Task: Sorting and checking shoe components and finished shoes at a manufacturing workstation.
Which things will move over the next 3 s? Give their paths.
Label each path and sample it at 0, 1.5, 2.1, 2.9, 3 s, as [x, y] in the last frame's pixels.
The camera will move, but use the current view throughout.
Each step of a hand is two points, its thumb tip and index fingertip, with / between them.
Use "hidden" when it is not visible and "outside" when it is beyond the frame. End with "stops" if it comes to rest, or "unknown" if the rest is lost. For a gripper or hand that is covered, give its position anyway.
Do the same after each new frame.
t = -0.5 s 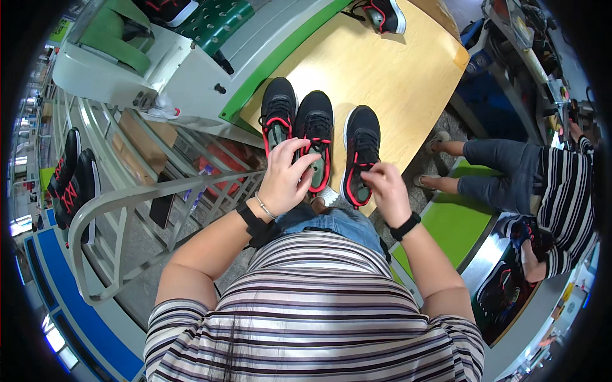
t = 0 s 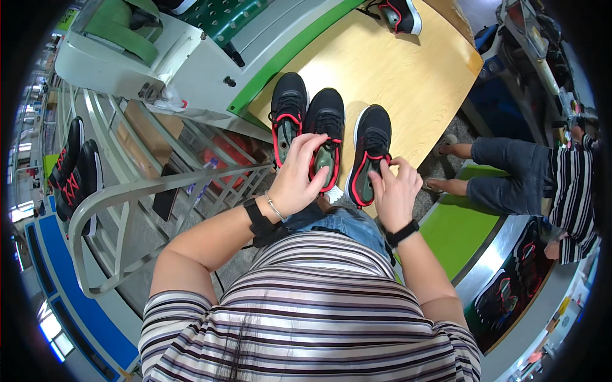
black sneaker with red lining: hidden [455, 28] [376, 19] [330, 91] [329, 90]
left hand: [327, 171]/[323, 136] [300, 85]/[252, 32] [314, 137]/[290, 101] [314, 120]/[282, 85] [316, 116]/[282, 79]
right hand: [375, 175]/[384, 164] [360, 166]/[360, 148] [325, 42]/[335, 18] [331, 119]/[344, 80] [330, 118]/[343, 80]

